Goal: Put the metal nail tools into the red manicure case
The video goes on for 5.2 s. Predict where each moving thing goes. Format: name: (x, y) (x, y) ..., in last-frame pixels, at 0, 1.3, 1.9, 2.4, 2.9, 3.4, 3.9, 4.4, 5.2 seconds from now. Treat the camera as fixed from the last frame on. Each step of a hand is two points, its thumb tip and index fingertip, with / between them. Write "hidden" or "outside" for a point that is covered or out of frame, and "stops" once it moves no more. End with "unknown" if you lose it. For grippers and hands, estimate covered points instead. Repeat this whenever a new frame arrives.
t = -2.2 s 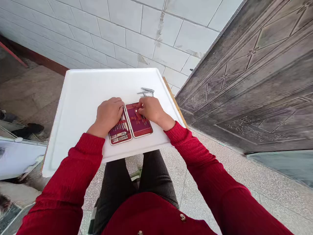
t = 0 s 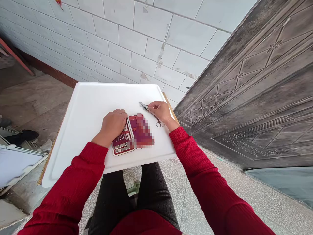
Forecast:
slim metal nail tool: (145, 106) (142, 106) (137, 113) (146, 122) (147, 123) (148, 125) hidden hidden hidden
left hand: (124, 117)/(126, 122) (128, 113)/(128, 107) (134, 116)/(133, 122) (129, 116)/(130, 120) stops
right hand: (149, 108)/(148, 108) (144, 107)/(145, 107) (136, 113)/(139, 114) (140, 115)/(146, 117) (141, 117)/(147, 119) (144, 123)/(146, 123) (149, 110)/(151, 112) (153, 108)/(156, 112) (153, 112)/(154, 114)

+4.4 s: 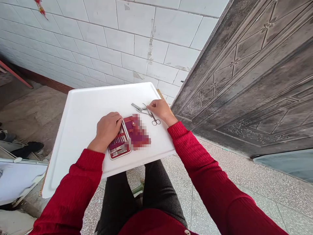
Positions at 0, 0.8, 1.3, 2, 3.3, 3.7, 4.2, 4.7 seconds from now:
metal cuticle nipper: (147, 112) (147, 112) (147, 112) (147, 112) (147, 112) (147, 112) (154, 111) (155, 108)
left hand: (121, 118)/(123, 123) (121, 118)/(123, 123) (122, 118)/(123, 123) (130, 124)/(133, 123) (132, 122)/(134, 127) (131, 121)/(134, 124) (137, 113)/(143, 110) (141, 111)/(141, 114)
right hand: (147, 107)/(151, 111) (148, 111)/(150, 113) (148, 112)/(150, 112) (152, 112)/(153, 113) (152, 114)/(151, 111) (153, 116)/(151, 114) (151, 111)/(148, 106) (151, 108)/(148, 102)

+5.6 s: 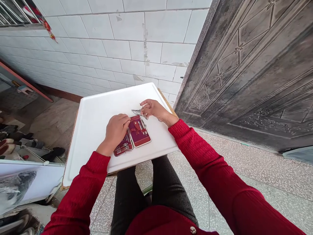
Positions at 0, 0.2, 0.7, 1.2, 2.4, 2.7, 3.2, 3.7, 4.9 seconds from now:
metal cuticle nipper: (138, 112) (135, 116) (135, 113) (132, 117) (134, 118) (137, 120) (138, 123) (135, 123) hidden
left hand: (129, 120)/(132, 121) (134, 123)/(136, 123) (135, 123)/(137, 126) (136, 125)/(137, 125) (136, 124)/(136, 125) (136, 123)/(137, 125) (134, 122)/(137, 123) (130, 123)/(131, 124) (122, 120)/(124, 123)
right hand: (141, 113)/(141, 106) (135, 115)/(137, 108) (134, 112)/(137, 108) (134, 113)/(130, 107) (134, 111)/(129, 109) (136, 114)/(130, 112) (137, 114)/(132, 114) (138, 115)/(135, 119) (152, 106)/(148, 108)

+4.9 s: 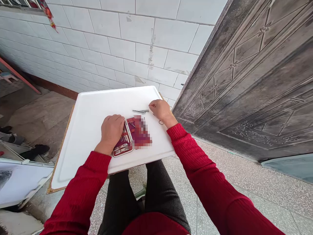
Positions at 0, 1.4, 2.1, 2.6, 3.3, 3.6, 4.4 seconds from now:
thin metal pick: (144, 111) (144, 111) (144, 109) (140, 118) (138, 124) (138, 124) (141, 126)
right hand: (153, 108)/(149, 110) (148, 111)/(147, 114) (149, 111)/(149, 110) (142, 117)/(140, 118) (138, 119)/(138, 119) (139, 120)/(139, 121) (137, 120)/(137, 124)

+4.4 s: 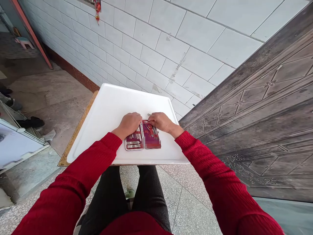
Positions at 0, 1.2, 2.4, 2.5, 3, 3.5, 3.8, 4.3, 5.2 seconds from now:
flat metal tweezers: (149, 115) (149, 115) (152, 115) (152, 115) (152, 115) (153, 114) (152, 128) (149, 133) hidden
right hand: (151, 122)/(150, 125) (174, 132)/(175, 135) (157, 116)/(156, 118) (156, 117)/(156, 119) (157, 116)/(156, 117) (157, 117)/(157, 117) (157, 133)/(157, 134) (152, 139)/(152, 140) (173, 131)/(174, 133)

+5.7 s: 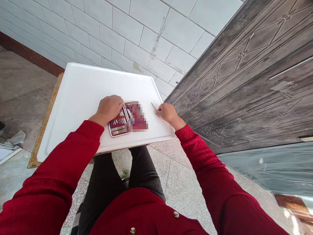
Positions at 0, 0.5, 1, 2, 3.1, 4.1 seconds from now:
small metal scissors: (155, 109) (154, 109) (144, 126) (135, 123) stops
left hand: (121, 102)/(121, 107) (122, 102)/(121, 107) (122, 102)/(121, 108) (122, 103)/(121, 108) (112, 132)/(109, 122) (115, 135)/(112, 123)
right hand: (158, 112)/(158, 115) (158, 114)/(159, 117) (150, 131)/(152, 134) (137, 123)/(141, 127) (146, 119)/(146, 122) (147, 120)/(146, 123)

